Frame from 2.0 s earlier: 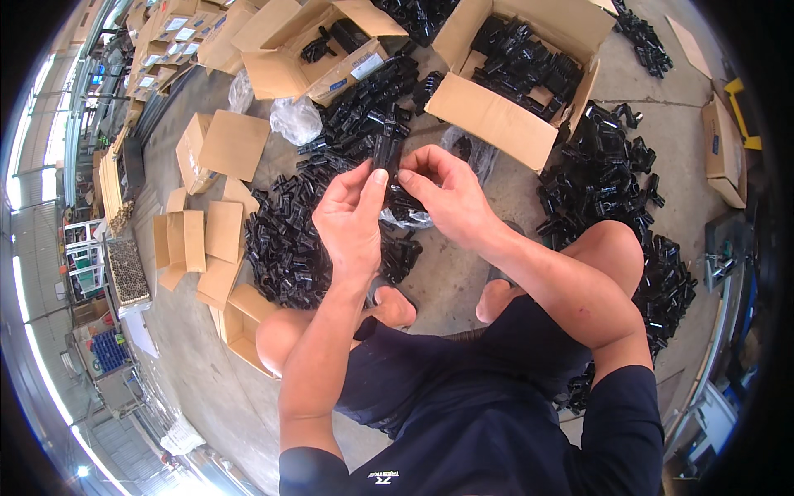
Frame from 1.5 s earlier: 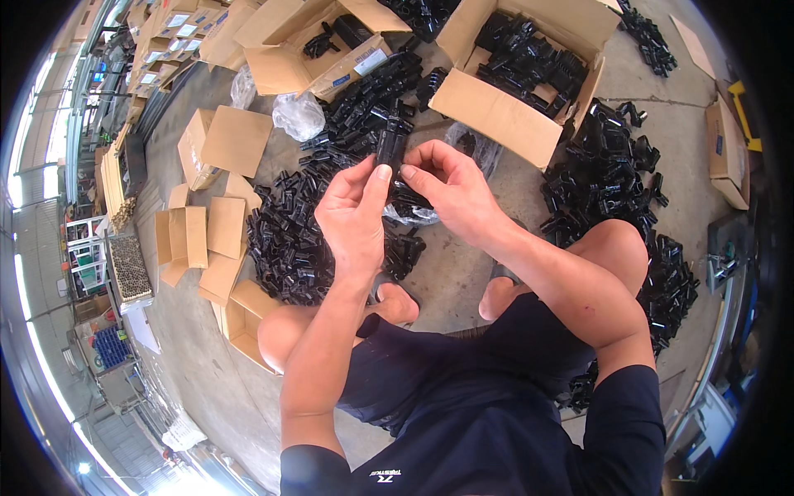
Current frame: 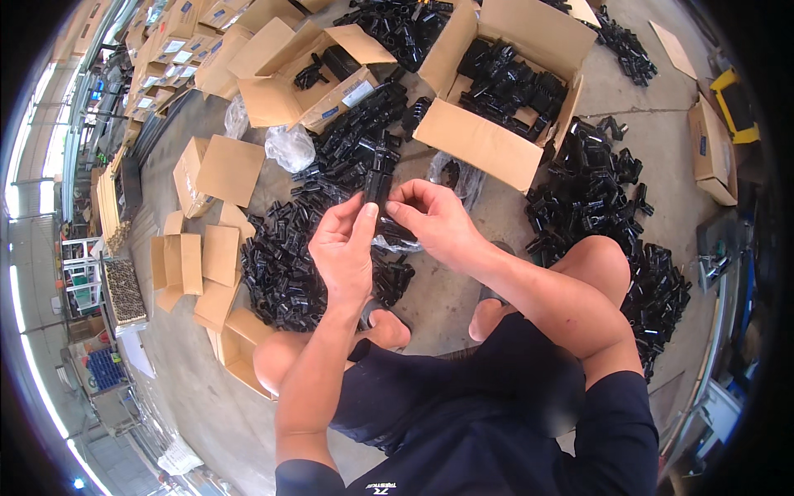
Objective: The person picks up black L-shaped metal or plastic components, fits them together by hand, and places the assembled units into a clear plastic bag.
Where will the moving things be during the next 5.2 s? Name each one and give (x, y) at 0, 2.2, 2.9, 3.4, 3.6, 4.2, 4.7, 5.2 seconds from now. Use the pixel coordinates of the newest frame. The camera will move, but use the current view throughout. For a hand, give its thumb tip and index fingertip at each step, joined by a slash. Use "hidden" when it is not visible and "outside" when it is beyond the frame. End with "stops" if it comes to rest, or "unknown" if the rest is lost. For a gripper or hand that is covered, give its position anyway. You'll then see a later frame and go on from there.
left hand: (366, 208)/(361, 195) (422, 311)/(444, 286) (412, 299)/(428, 268) (457, 381)/(460, 380) (464, 382)/(462, 379) (470, 391)/(473, 384) (470, 391)/(482, 388) (473, 398)/(474, 392)
right hand: (388, 207)/(388, 208) (400, 96)/(425, 87) (373, 103)/(393, 90) (372, 94)/(397, 79) (371, 93)/(398, 82) (259, 163)/(274, 155) (312, 151)/(329, 145) (357, 148)/(373, 141)

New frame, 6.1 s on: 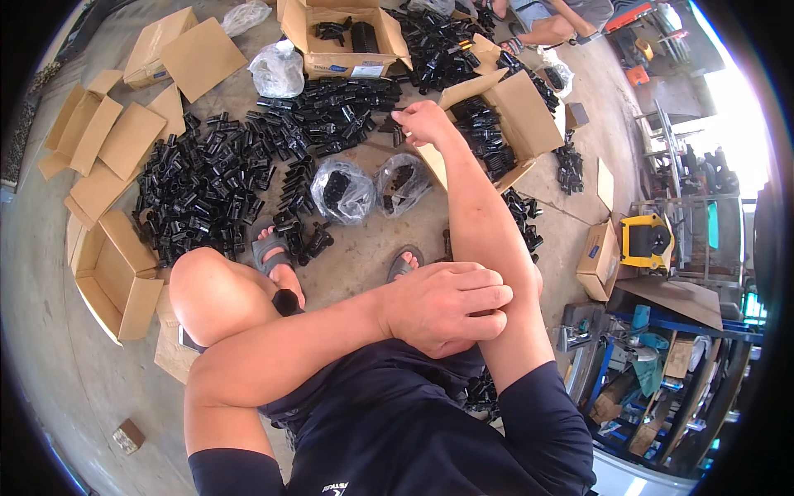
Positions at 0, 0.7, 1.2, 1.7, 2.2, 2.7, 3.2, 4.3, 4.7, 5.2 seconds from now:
black L-shaped joint half: hidden hidden hidden hidden hidden hidden (320, 246) (311, 175) (304, 145) (331, 109)
left hand: (481, 333)/(489, 320) (561, 330)/(574, 280) (536, 398)/(586, 325) (530, 404)/(589, 313) (465, 301)/(480, 246) (361, 338)/(365, 283) (179, 360)/(159, 345) (319, 188)/(307, 164) (317, 139)/(310, 148) (327, 120)/(322, 129)
right hand: (393, 115)/(402, 124) (350, 122)/(358, 133) (387, 88)/(389, 99) (444, 66)/(440, 78) (430, 135)/(432, 139) (320, 232)/(324, 224) (331, 236)/(331, 225) (323, 178)/(318, 172) (372, 145)/(369, 147) (389, 146)/(388, 152)

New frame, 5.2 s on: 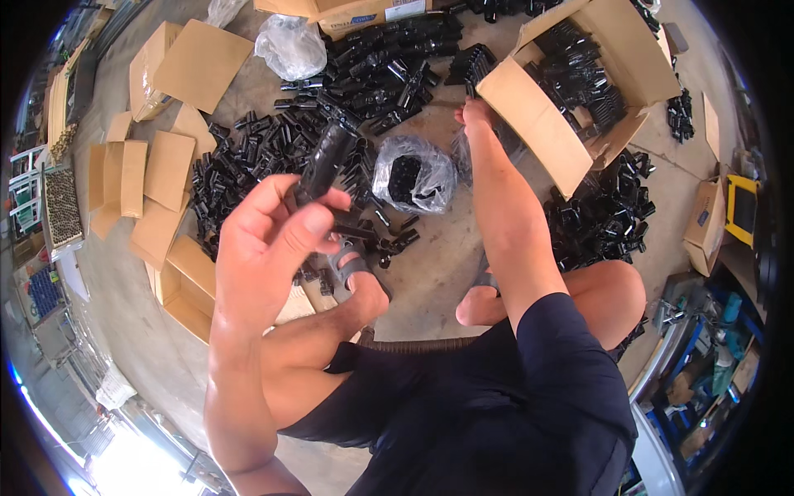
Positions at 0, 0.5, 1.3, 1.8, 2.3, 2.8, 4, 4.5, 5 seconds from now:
black L-shaped joint half: (324, 161) (316, 170) (450, 303) (469, 275) (420, 237) (389, 207) (437, 228) (438, 221) (449, 225)
black L-shaped joint half: (471, 87) (419, 87) (458, 294) (475, 267) (425, 229) (391, 202) (440, 223) (441, 216) (453, 219)
left hand: (316, 202)/(326, 189) (279, 170)/(317, 153) (434, 289)/(438, 247) (458, 276)/(458, 230) (421, 258)/(398, 212) (396, 224)/(371, 188) (426, 243)/(423, 221) (430, 237)/(421, 204) (453, 246)/(441, 201)
right hand: (462, 93)/(462, 99) (434, 98)/(433, 96) (500, 302)/(512, 234) (526, 258)/(525, 192) (463, 160)/(467, 160) (388, 182)/(387, 177) (461, 247)/(453, 243) (465, 229)/(464, 199) (472, 233)/(457, 192)

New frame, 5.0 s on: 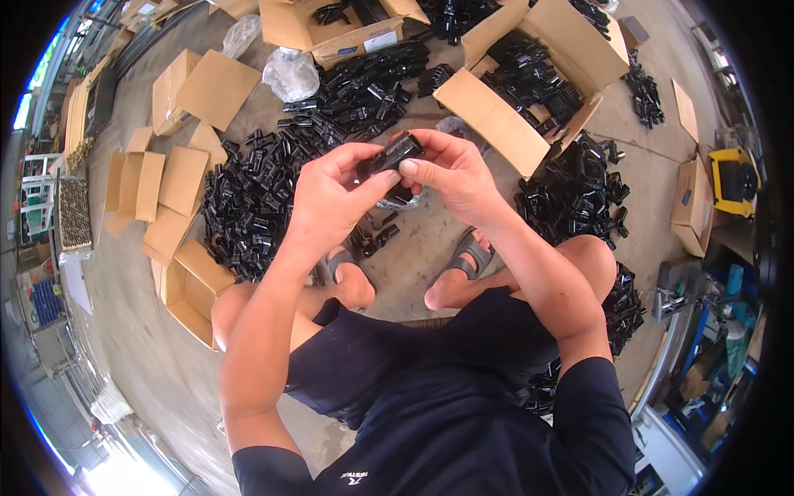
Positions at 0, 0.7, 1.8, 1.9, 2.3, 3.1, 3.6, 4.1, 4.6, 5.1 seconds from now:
black L-shaped joint half: (391, 164) (404, 170) (364, 146) (366, 142) (362, 136) (370, 162) (396, 143) (400, 144) (404, 139) (419, 144)
black L-shaped joint half: (393, 159) (406, 165) (366, 142) (368, 139) (364, 131) (370, 158) (397, 139) (402, 139) (405, 134) (420, 138)
left hand: (393, 177)/(386, 151) (395, 176)/(388, 150) (360, 147)/(350, 134) (362, 143)/(352, 131) (358, 133)/(349, 123) (353, 159)/(346, 147) (386, 141)/(375, 128) (389, 141)/(379, 129) (400, 141)/(391, 127) (415, 142)/(405, 130)
right hand: (406, 164)/(396, 142) (409, 160)/(400, 150) (446, 173)/(446, 168) (447, 174)/(448, 168) (445, 162)/(445, 159) (396, 162)/(389, 151) (409, 141)/(405, 138) (409, 144)/(403, 143) (417, 148)/(415, 146) (432, 145)/(424, 140)

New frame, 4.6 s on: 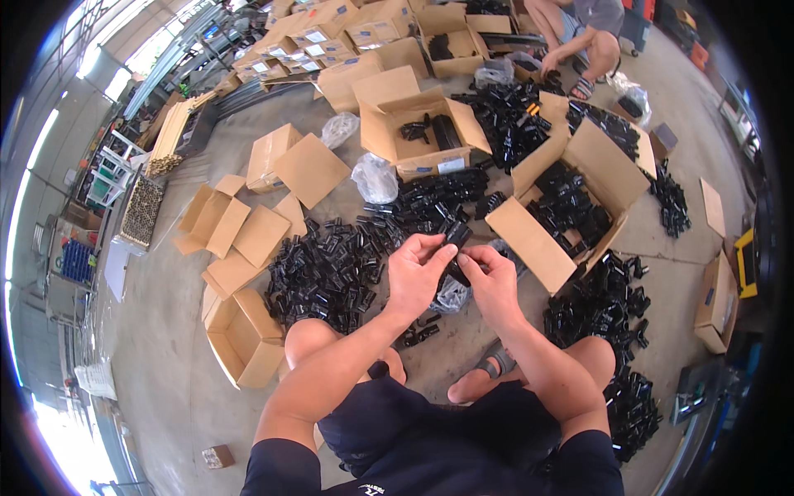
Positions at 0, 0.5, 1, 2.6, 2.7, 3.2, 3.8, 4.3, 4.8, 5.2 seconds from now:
black L-shaped joint half: (454, 249) (464, 255) (463, 254) (464, 247) (462, 248) (461, 253) (463, 250) (465, 250) (470, 250) (460, 244)
black L-shaped joint half: (455, 246) (465, 250) (464, 249) (465, 242) (463, 244) (463, 250) (464, 247) (466, 247) (472, 247) (461, 242)
left hand: (450, 250)/(446, 239) (460, 252)/(455, 243) (464, 250)/(457, 241) (463, 248)/(457, 239) (461, 249)/(454, 239) (457, 250)/(453, 239) (457, 249)/(452, 238) (459, 248)/(455, 239) (465, 247)/(460, 236) (447, 230)/(447, 230)
right hand: (462, 257)/(461, 256) (473, 256)/(469, 252) (479, 251)/(474, 253) (476, 251)/(472, 252) (474, 252)/(471, 253) (471, 253)/(469, 255) (471, 253)/(469, 256) (472, 256)/(473, 257) (476, 255)/(475, 256) (488, 259)/(481, 235)

